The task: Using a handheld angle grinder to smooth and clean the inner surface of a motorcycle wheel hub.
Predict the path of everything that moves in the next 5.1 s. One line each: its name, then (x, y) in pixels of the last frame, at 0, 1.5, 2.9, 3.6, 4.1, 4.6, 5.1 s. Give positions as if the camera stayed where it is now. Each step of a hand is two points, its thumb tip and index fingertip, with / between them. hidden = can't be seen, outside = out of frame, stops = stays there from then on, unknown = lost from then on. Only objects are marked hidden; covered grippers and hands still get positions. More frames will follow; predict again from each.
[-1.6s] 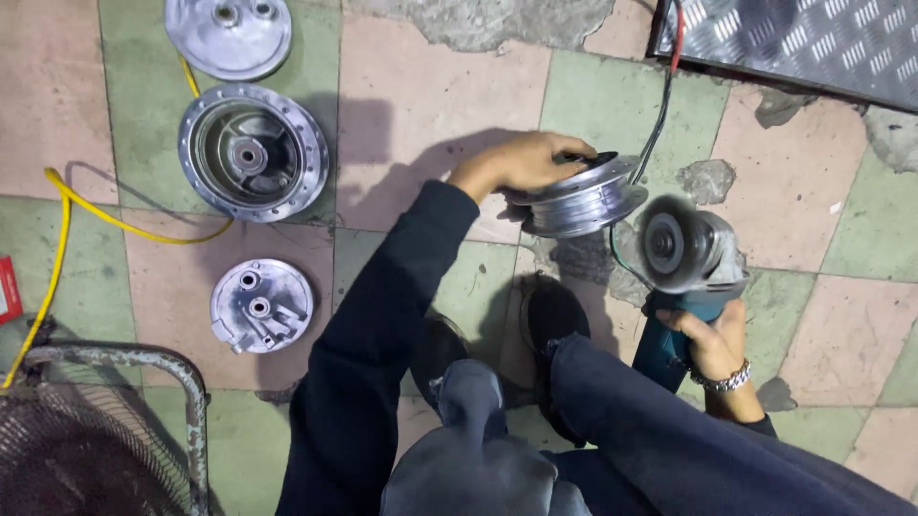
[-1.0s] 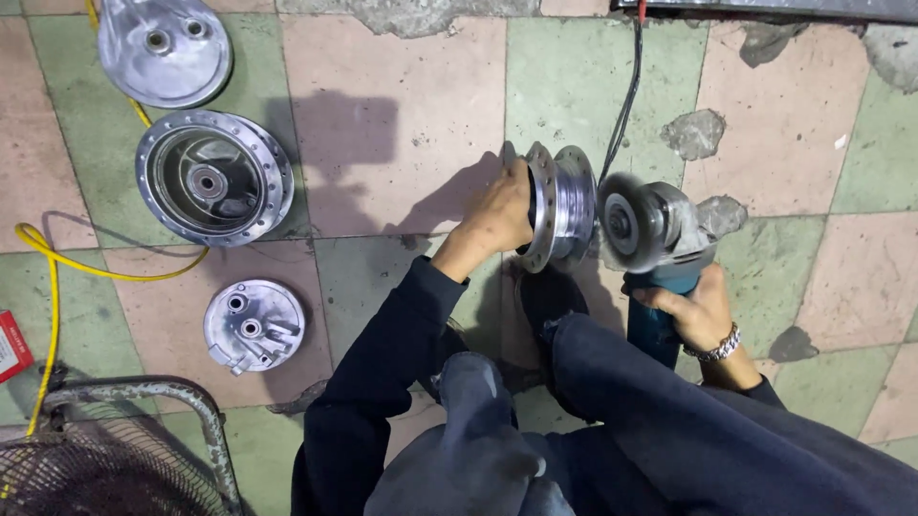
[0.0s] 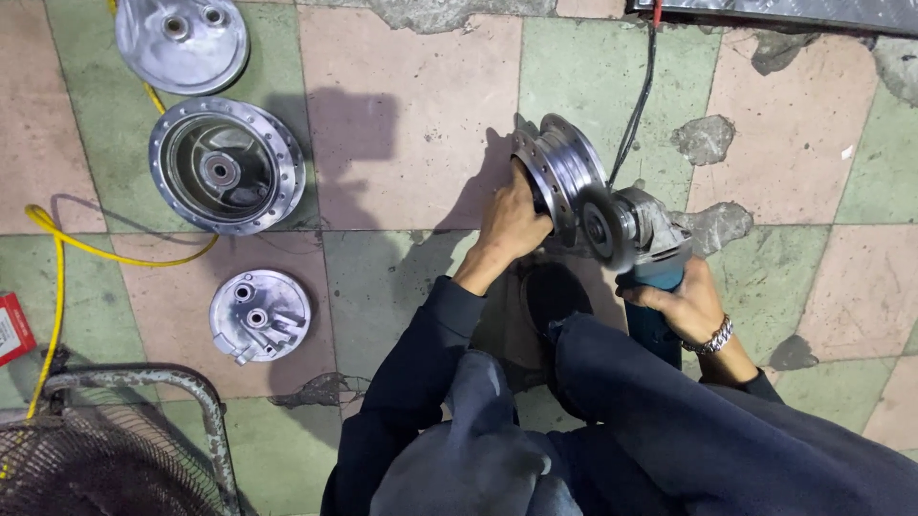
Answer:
silver flanged wheel hub: (561, 176) (559, 172) (520, 178) (509, 162) (495, 165) (501, 158) (496, 152)
teal angle grinder: (648, 258) (640, 240) (645, 271) stops
left hand: (546, 217)/(519, 161) (543, 198)/(521, 151) (512, 209)/(510, 189) (502, 180)/(510, 189) (475, 185)/(488, 199) (483, 179)/(499, 191) (474, 173)/(493, 185)
right hand: (621, 300)/(631, 270) (613, 278)/(631, 235) (621, 306)/(643, 269) (620, 306)/(639, 266) stops

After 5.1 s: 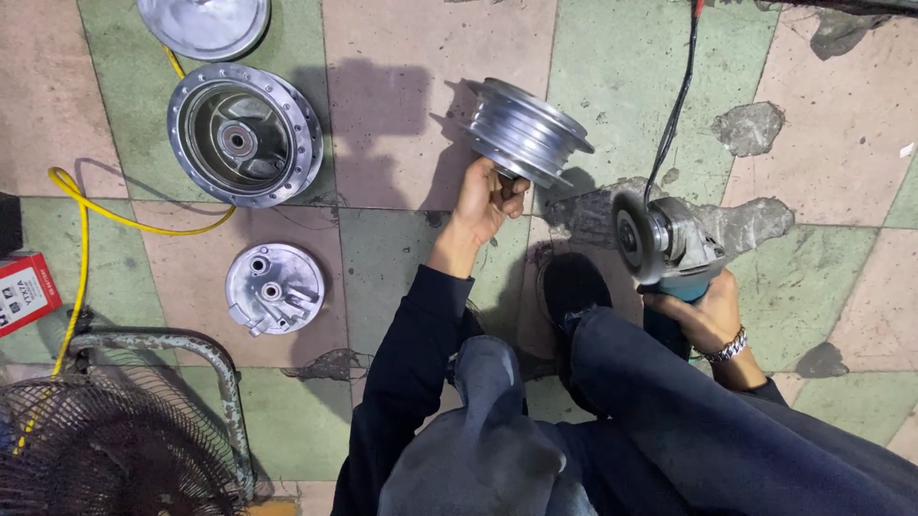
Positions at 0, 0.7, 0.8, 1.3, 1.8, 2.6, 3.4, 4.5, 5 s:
silver flanged wheel hub: (525, 133) (496, 155) (496, 155) (513, 179) (520, 217) (519, 203) (518, 197) (517, 196) (511, 182)
left hand: (501, 155)/(521, 168) (459, 215)/(450, 200) (437, 187)/(417, 167) (508, 224)/(483, 197) (498, 242)/(495, 205) (503, 229)/(497, 200) (509, 227)/(500, 196) (511, 226)/(501, 194) (512, 224)/(479, 162)

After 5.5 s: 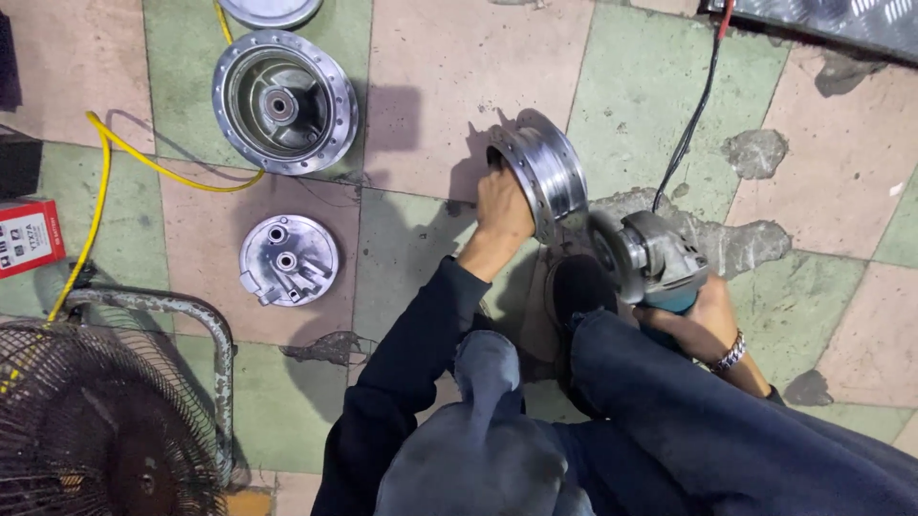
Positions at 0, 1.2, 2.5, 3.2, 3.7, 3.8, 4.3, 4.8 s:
silver flanged wheel hub: (541, 175) (549, 169) (536, 170) (552, 179) (552, 179) (552, 178) (572, 192) (572, 192)
teal angle grinder: (660, 275) (647, 246) (659, 264) (654, 252) (655, 251) (655, 250) (664, 246) (666, 243)
left hand: (543, 174)/(529, 182) (541, 176)/(533, 179) (540, 176)/(532, 183) (554, 192)/(543, 196) (549, 183)/(542, 194) (549, 185)/(545, 198) (558, 199)/(550, 200) (556, 199)/(549, 200)
right hand: (637, 314)/(655, 279) (620, 288)/(636, 257) (634, 306)/(653, 269) (631, 298)/(647, 265) (636, 295)/(652, 264) (634, 294)/(653, 264) (634, 288)/(654, 255) (634, 284)/(655, 258)

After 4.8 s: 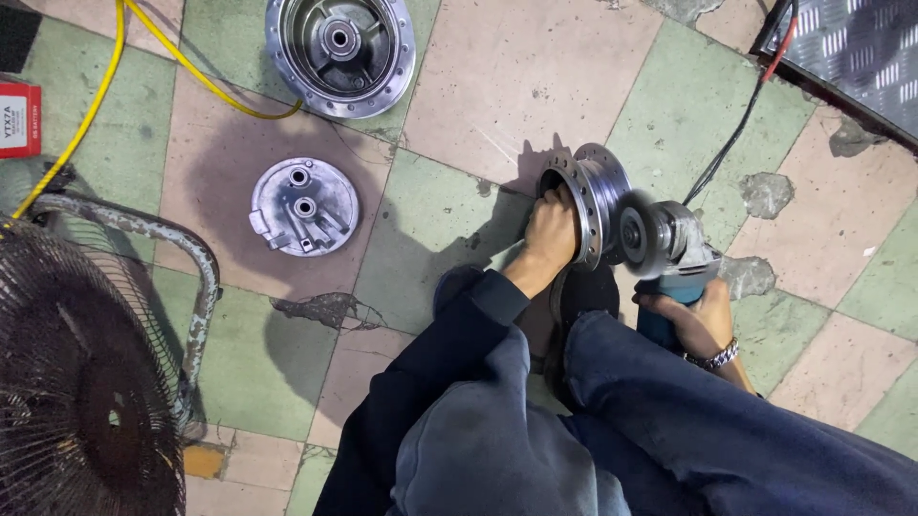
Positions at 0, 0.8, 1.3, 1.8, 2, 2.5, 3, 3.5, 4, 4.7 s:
silver flanged wheel hub: (590, 204) (584, 185) (572, 173) (564, 157) (534, 168) (541, 198) (546, 201) (545, 194) (557, 203) (558, 261)
teal angle grinder: (673, 267) (662, 269) (651, 268) (646, 270) (667, 277) stops
left hand: (572, 207)/(564, 207) (576, 192)/(562, 189) (570, 178)/(555, 182) (593, 165)/(569, 154) (553, 168)/(546, 144) (548, 218)/(542, 187) (556, 220)/(547, 187) (570, 210)/(556, 178) (535, 207)/(529, 183) (515, 251)/(515, 235)

